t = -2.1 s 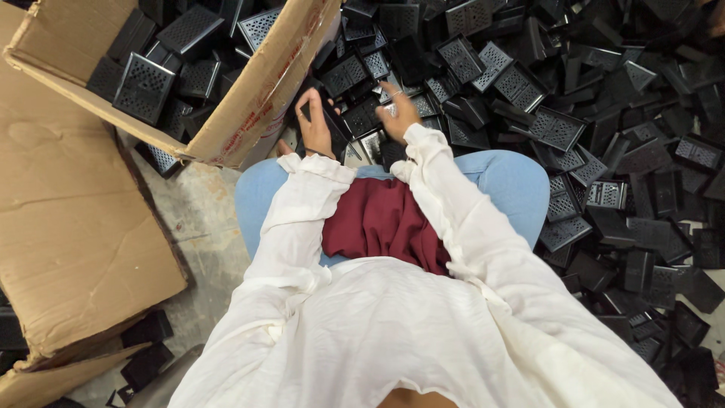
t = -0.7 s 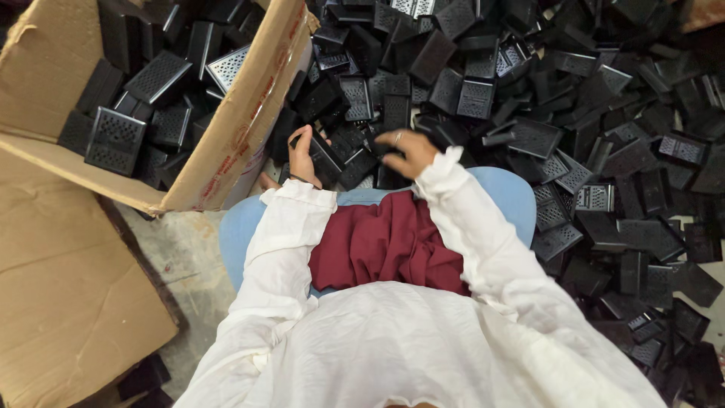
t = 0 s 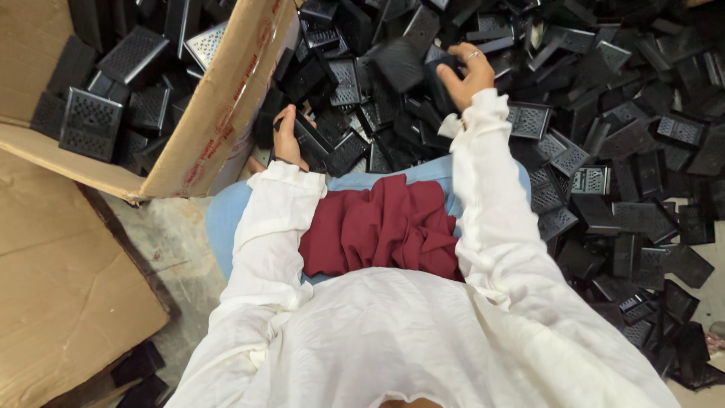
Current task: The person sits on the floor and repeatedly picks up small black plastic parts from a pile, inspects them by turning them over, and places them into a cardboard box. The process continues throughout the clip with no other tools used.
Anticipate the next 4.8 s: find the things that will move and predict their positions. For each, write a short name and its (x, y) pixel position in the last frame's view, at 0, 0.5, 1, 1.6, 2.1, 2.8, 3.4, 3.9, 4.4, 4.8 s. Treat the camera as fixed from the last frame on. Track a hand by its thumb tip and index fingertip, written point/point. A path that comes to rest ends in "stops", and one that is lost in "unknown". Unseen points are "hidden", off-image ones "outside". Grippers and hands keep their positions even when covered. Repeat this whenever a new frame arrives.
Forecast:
black perforated plastic case half: (306, 136) (310, 129) (313, 125) (311, 125) (313, 129) (313, 138) (320, 132) (316, 140) (59, 48) (71, 63)
black perforated plastic case half: hidden hidden hidden hidden (402, 105) (342, 122) (331, 137) hidden hidden hidden
left hand: (289, 104)/(292, 105) (290, 93)/(292, 93) (291, 85)/(293, 85) (289, 83)/(291, 83) (298, 93)/(300, 91) (279, 116)/(315, 100) (322, 123)/(313, 98) (311, 129)/(302, 98) (199, 25)/(98, 9) (296, 111)/(290, 104)
right hand: (438, 65)/(449, 45) (413, 136)/(418, 113) (387, 162)/(396, 131) (418, 119)/(419, 85) (405, 103)/(408, 79) (344, 154)/(348, 119) (328, 170)/(330, 132) (348, 146)/(343, 135) (395, 113)/(397, 109) (365, 139)/(368, 115)

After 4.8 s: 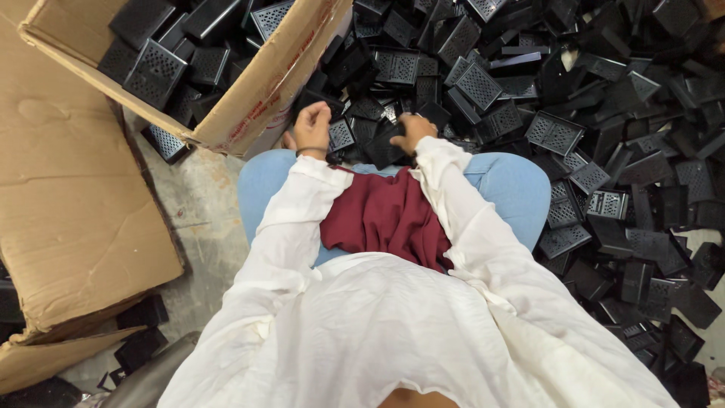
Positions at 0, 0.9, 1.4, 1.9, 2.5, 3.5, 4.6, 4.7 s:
black perforated plastic case half: (338, 135) (348, 113) (354, 125) (360, 125) (364, 129) (367, 111) (277, 19) (265, 19)
black perforated plastic case half: hidden (409, 142) (369, 117) (370, 121) (369, 125) hidden hidden hidden
left hand: (330, 100)/(325, 92) (346, 106)/(351, 83) (322, 92)/(357, 79) (319, 91)/(357, 82) (339, 100)/(361, 90) (374, 122)/(362, 108) outside outside
right hand: (390, 137)/(396, 115) (408, 162)/(423, 150) (367, 137)/(376, 114) (364, 146)/(374, 118) (362, 153)/(371, 122) (391, 136)/(396, 124) (401, 139)/(412, 115) (427, 121)/(444, 94)

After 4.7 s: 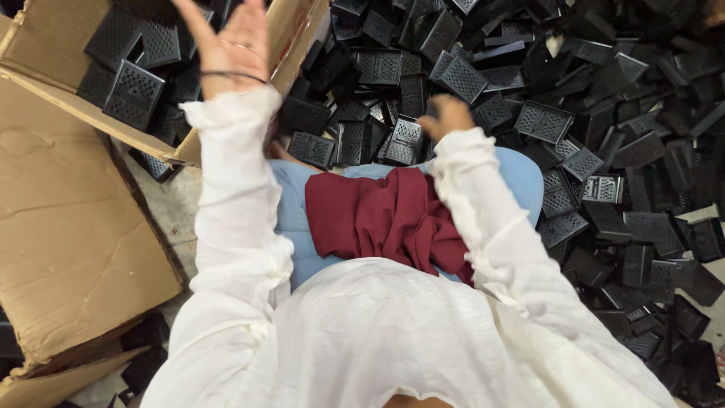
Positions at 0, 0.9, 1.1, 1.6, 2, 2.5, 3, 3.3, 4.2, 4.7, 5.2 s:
black perforated plastic case half: (244, 30) (118, 32) stops
black perforated plastic case half: hidden (406, 106) (392, 90) (341, 150) (352, 135) (351, 137) (333, 137) (263, 54) (157, 41) stops
black perforated plastic case half: (462, 79) (442, 87) (436, 91) (355, 139) (357, 130) (355, 131) hidden hidden hidden hidden hidden
black perforated plastic case half: hidden hidden hidden hidden hidden hidden hidden hidden hidden (351, 137) (329, 140)
left hand: (189, 14)/(242, 3) (419, 142)/(406, 115) (390, 107)/(385, 84) (310, 112)/(332, 100) (308, 106)/(344, 95) (324, 111)/(342, 98) (331, 116)/(332, 95) (277, 61)/(275, 62) (345, 108)/(347, 113) (353, 114)/(356, 106) (323, 113)/(326, 112)
right hand: (416, 119)/(432, 91) (441, 101)/(466, 79) (418, 121)/(438, 94) (359, 165)/(361, 130) (354, 161)/(358, 130) (349, 162)/(354, 130) (366, 145)/(359, 135) (379, 115)/(389, 100) (396, 110)/(403, 107) (369, 147)/(368, 139) (499, 284)/(503, 282)

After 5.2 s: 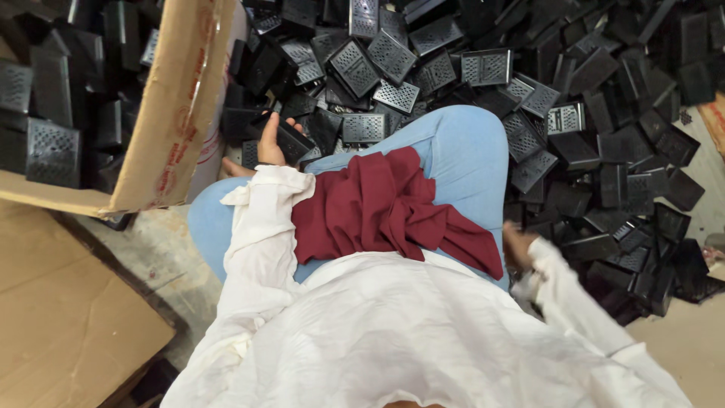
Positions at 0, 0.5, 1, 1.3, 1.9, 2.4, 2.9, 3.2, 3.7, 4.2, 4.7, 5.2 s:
black perforated plastic case half: (288, 141) (284, 141) (279, 151) (284, 164) (290, 150) (280, 129) (315, 148) (311, 133) (303, 127) (297, 125) (271, 124) hidden
black perforated plastic case half: hidden hidden hidden hidden hidden (338, 96) (312, 123) (308, 108) (305, 120) hidden hidden hidden
left hand: (273, 115)/(276, 112) (270, 114)/(279, 117) (263, 129)/(265, 125) (273, 143)/(273, 138) (283, 121)/(286, 122) (271, 99)/(250, 96) (268, 105)/(271, 110) (259, 110)/(297, 87) (234, 113)/(279, 78) (293, 110)/(279, 88) (209, 98)/(223, 68) (307, 81)/(310, 97)
right hand: (492, 236)/(495, 234) (465, 167)/(466, 160) outside (469, 4)/outside (415, 49)/(408, 18) (355, 105)/(362, 95) (343, 144)/(325, 119) (314, 146)/(317, 106) (314, 157)/(312, 120) (315, 160)/(309, 124) (331, 132)/(328, 122) (315, 99)/(309, 64)

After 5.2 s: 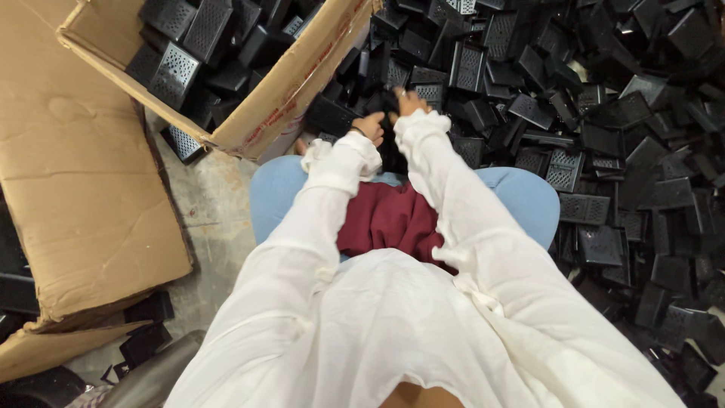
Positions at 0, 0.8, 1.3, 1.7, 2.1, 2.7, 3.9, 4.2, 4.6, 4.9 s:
black perforated plastic case half: (372, 111) (368, 130) (358, 139) (371, 138) (366, 136) (273, 35) hidden hidden hidden hidden
black perforated plastic case half: (391, 100) (377, 120) (378, 133) (375, 134) hidden hidden hidden hidden hidden hidden
black perforated plastic case half: hidden hidden hidden hidden hidden hidden (373, 119) (373, 114) (368, 135) (363, 134)
black perforated plastic case half: hidden hidden hidden hidden hidden hidden (437, 121) (448, 121) (388, 120) (384, 129)
left hand: (389, 101)/(385, 115) (375, 138)/(365, 103) (320, 108)/(354, 101) (330, 104)/(368, 98) (361, 108)/(364, 97) (297, 36)/(313, 43) (367, 140)/(362, 115) (382, 120)/(375, 111) (356, 100)/(370, 111) (333, 95)/(363, 104)
right hand: (390, 118)/(397, 88) (379, 141)/(392, 105) (372, 155)/(384, 121) (368, 159)/(377, 127) (375, 150)/(380, 126) (412, 123)/(415, 113) (443, 124)/(449, 104) (444, 126)/(439, 118) (390, 141)/(399, 128) (385, 163)/(392, 134)

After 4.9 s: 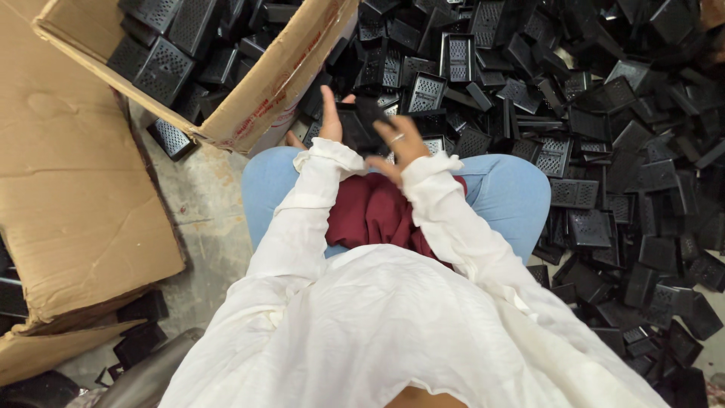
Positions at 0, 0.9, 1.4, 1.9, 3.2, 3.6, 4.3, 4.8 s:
black perforated plastic case half: (353, 127) (369, 128) (364, 127) (366, 129) (371, 142) (333, 124) (342, 131) (347, 128)
black perforated plastic case half: (375, 120) (376, 124) hidden hidden hidden (393, 154) (407, 155) hidden
left hand: (323, 88)/(352, 96) (339, 93)/(371, 86) (362, 103)/(360, 89) (372, 129)/(368, 114) (368, 116)/(370, 108) (305, 91)/(316, 91) (324, 89)/(329, 93) (335, 91)/(338, 92)
right hand: (377, 154)/(383, 125) (370, 141)/(380, 116) (371, 141)/(376, 113) (393, 137)/(393, 122) (384, 150)/(388, 149) (409, 161)/(406, 148) (443, 112)/(442, 95) (480, 115)/(501, 95)

